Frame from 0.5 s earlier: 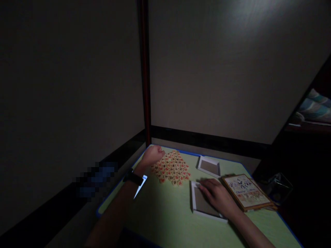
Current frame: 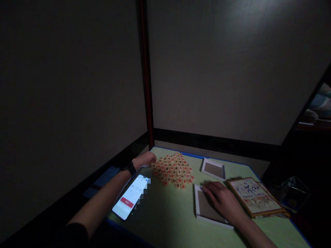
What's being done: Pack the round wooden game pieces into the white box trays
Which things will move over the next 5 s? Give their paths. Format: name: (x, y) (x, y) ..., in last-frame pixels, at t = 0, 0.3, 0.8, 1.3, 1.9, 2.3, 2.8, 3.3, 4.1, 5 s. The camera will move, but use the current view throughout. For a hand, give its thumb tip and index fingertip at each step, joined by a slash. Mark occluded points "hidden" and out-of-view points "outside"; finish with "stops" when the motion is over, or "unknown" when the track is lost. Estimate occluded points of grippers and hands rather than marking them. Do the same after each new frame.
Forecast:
round wooden game piece: hidden (154, 165) (154, 162) (198, 180) (195, 187) (197, 189) (197, 189) (202, 190) hidden hidden
round wooden game piece: hidden hidden hidden hidden hidden hidden hidden hidden (178, 153) (204, 177)
left hand: (149, 164)/(153, 164) (150, 166)/(153, 167) (149, 168)/(151, 167) (198, 180)/(197, 185) (196, 192)/(196, 192) (196, 190)/(195, 191) (194, 188)/(196, 191) (200, 190)/(197, 188) (194, 193)/(200, 196) (198, 193)/(198, 191)
right hand: (204, 188)/(202, 191) (205, 188)/(203, 191) (205, 189)/(203, 191) (205, 190)/(200, 178) (200, 195)/(200, 194) (201, 193)/(199, 193) (203, 195)/(200, 191) (206, 175)/(205, 173) (176, 155)/(177, 153) (206, 180)/(199, 176)

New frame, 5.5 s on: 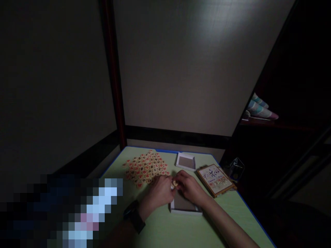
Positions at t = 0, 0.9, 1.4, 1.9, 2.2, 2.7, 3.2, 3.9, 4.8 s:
left hand: (172, 189)/(172, 185) (171, 187)/(171, 185) (171, 186)/(171, 185) (171, 186)/(170, 184) (172, 186)/(170, 185) (172, 187)/(171, 185) (149, 164)/(151, 167) (150, 188)/(152, 183) (162, 181)/(165, 182)
right hand: (180, 187)/(173, 185) (182, 188)/(174, 185) (182, 188)/(175, 185) (181, 188)/(174, 187) (182, 187)/(175, 186) (182, 187)/(175, 186) (187, 179)/(180, 175) (183, 183)/(177, 184) (184, 170)/(178, 169)

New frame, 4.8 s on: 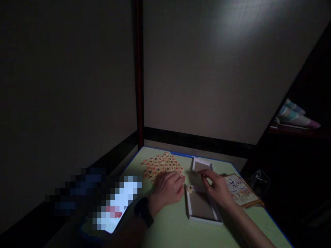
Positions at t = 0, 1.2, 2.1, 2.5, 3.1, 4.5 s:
round wooden game piece: hidden hidden hidden (164, 155) (180, 155) (195, 190)
left hand: (179, 185)/(182, 186) (191, 202)/(188, 198) (191, 202)/(188, 197) (192, 203)/(188, 196) (182, 184)/(182, 183) (187, 195)/(191, 187)
right hand: (202, 176)/(196, 175) (168, 158)/(167, 156) (166, 157)/(164, 158) (165, 158)/(163, 156) (182, 158)/(179, 157) (198, 193)/(198, 188)

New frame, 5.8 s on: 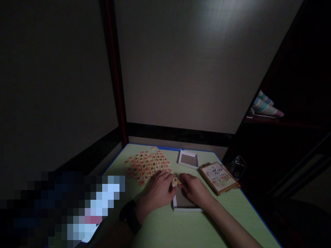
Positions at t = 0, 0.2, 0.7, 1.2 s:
right hand: (182, 184)/(179, 181) (182, 185)/(178, 181) (181, 178)/(186, 181) (183, 175)/(188, 180)

